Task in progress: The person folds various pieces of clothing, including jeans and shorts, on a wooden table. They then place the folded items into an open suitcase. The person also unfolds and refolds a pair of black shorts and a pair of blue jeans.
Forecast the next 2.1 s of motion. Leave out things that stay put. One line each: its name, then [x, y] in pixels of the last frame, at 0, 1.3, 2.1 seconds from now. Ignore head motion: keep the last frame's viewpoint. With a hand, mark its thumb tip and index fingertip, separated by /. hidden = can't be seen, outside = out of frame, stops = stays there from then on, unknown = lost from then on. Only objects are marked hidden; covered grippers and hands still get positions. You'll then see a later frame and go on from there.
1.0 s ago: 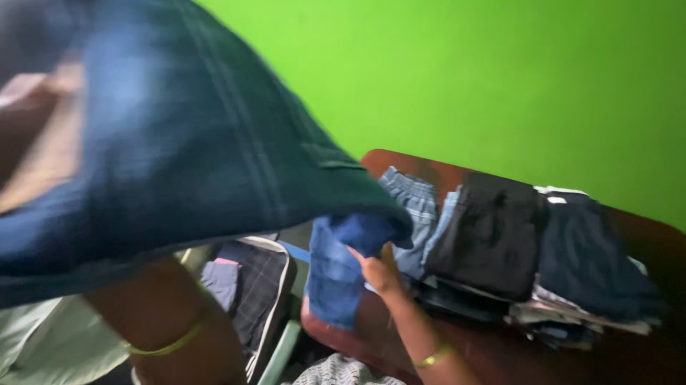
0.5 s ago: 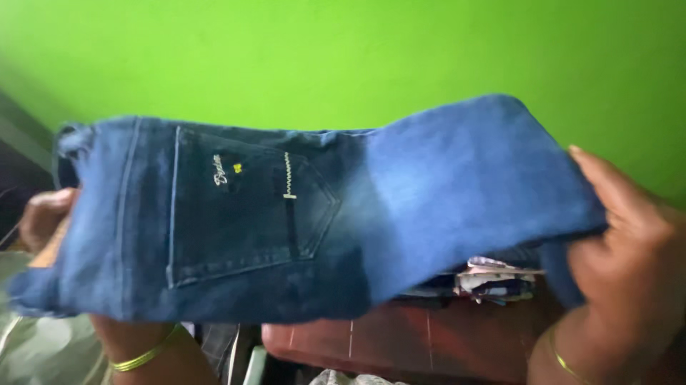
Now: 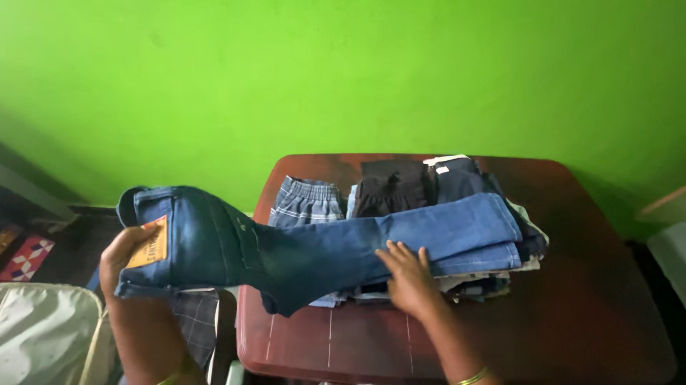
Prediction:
blue denim jeans: [305, 257] [299, 261] [287, 262]
left hand: [152, 226]/[168, 213] [145, 239]/[157, 235] [159, 241]/[169, 236]
right hand: [394, 276]/[381, 245] [509, 236]/[524, 240] [485, 242]/[510, 229]

